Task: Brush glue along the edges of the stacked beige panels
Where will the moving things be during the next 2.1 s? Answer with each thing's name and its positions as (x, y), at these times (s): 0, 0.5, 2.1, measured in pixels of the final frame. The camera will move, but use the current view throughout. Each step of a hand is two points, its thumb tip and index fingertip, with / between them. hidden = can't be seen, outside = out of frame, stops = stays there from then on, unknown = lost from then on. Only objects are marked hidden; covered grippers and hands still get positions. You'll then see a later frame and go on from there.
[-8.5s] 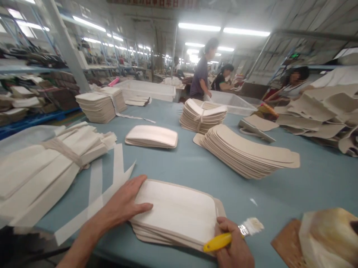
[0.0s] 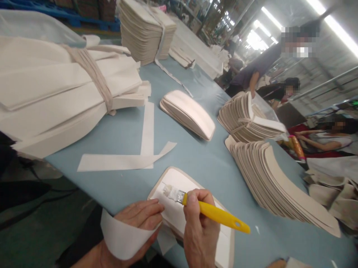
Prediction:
yellow-handled glue brush: (202, 208) (190, 202) outside
white fabric strip: (130, 238) (129, 238) (132, 224)
left hand: (153, 222)/(163, 219) (153, 221)/(162, 218) (154, 215)/(155, 208)
right hand: (193, 192)/(189, 203) (177, 188)/(176, 198) (253, 267)/(247, 267)

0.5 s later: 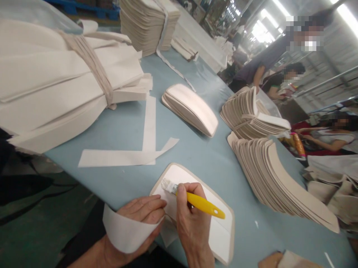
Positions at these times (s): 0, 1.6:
yellow-handled glue brush: (193, 199) outside
white fabric strip: (131, 233) (135, 219)
left hand: (155, 216)/(165, 213) (156, 210)/(157, 203)
right hand: (180, 185)/(178, 194) (253, 260)/(246, 260)

